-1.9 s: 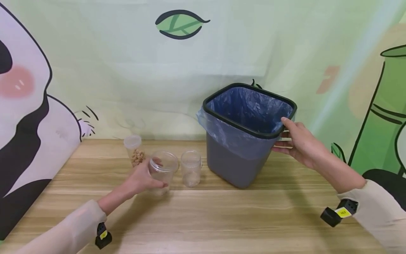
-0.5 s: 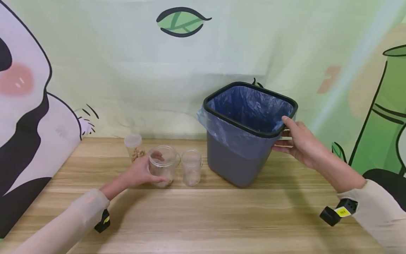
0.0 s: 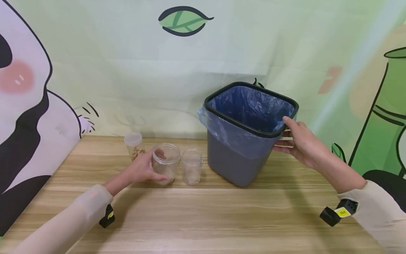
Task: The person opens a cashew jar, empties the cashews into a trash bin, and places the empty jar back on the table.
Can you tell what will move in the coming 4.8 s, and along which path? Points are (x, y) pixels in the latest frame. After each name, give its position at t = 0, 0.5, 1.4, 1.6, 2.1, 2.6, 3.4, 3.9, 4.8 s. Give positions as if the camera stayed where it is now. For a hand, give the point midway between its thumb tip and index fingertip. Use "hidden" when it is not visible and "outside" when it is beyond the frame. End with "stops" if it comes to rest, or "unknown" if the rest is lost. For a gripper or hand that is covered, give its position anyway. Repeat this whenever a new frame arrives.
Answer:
wide clear plastic jar: (166, 164) (171, 162) (172, 161) stops
left hand: (167, 163) (169, 163) (168, 162) (164, 163) (149, 162) (147, 165) (128, 153) (136, 146) (141, 141)
right hand: (272, 121) (274, 120) (272, 121) (272, 120) (266, 147) (238, 182) (175, 182) (154, 167) (139, 149)

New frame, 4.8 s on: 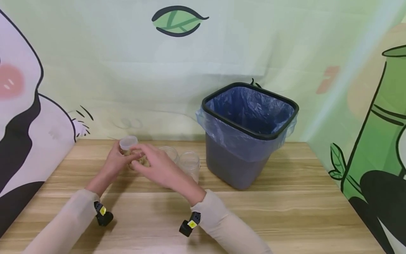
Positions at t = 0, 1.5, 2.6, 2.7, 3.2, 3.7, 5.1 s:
small clear cashew jar: (131, 154) (132, 160) (134, 165) (133, 165) (131, 166) (131, 168) (115, 178)
small translucent jar lid: (128, 143) (129, 146) (134, 149) (133, 149) (133, 154) (133, 153) (132, 166)
left hand: (137, 144) (139, 149) (147, 154) (147, 153) (143, 156) (145, 158) (130, 171)
right hand: (134, 152) (132, 144) (133, 144) (133, 145) (129, 152) (131, 148) (128, 167)

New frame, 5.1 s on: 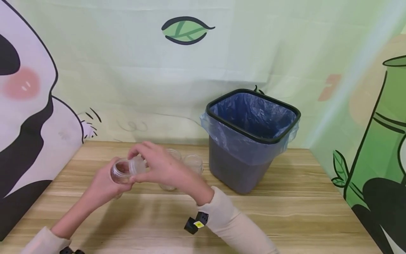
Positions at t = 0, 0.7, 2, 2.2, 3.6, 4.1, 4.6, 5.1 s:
small clear cashew jar: (121, 177) (102, 178) (100, 175) (100, 175) (113, 173) (114, 164) (122, 154) (126, 147)
small translucent jar lid: (138, 166) (130, 186) hidden hidden (142, 165) stops
left hand: (135, 171) (118, 166) (115, 168) (114, 167) (126, 165) (125, 157) (135, 150) (139, 145)
right hand: (134, 167) (128, 186) (140, 176) (139, 174) (132, 175) (126, 183) (150, 172) (169, 158)

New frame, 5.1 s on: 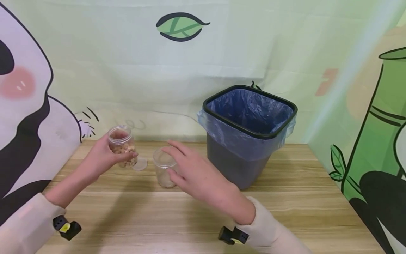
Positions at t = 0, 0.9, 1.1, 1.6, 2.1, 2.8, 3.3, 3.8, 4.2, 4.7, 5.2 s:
small clear cashew jar: (123, 146) (130, 140) (132, 138) (138, 134) (143, 128) (173, 114) (190, 98) (198, 92) (204, 89) (213, 94) (217, 95)
left hand: (136, 144) (143, 139) (145, 137) (151, 135) (156, 128) (181, 118) (194, 97) (198, 95) (202, 93) (212, 97) (215, 95)
right hand: (166, 156) (203, 139) (219, 133) (268, 127) (270, 129) (268, 120) stops

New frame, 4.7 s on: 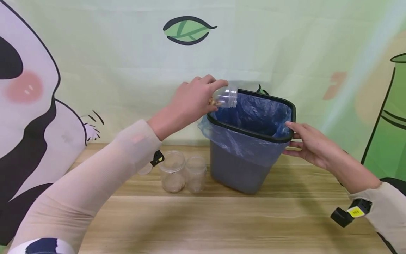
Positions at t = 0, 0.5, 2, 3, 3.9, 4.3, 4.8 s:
small clear cashew jar: (219, 97) (223, 98) (230, 105) (230, 101) (239, 102) (237, 97) hidden
left hand: (219, 100) (221, 99) (227, 101) (229, 100) (238, 104) (238, 101) unknown

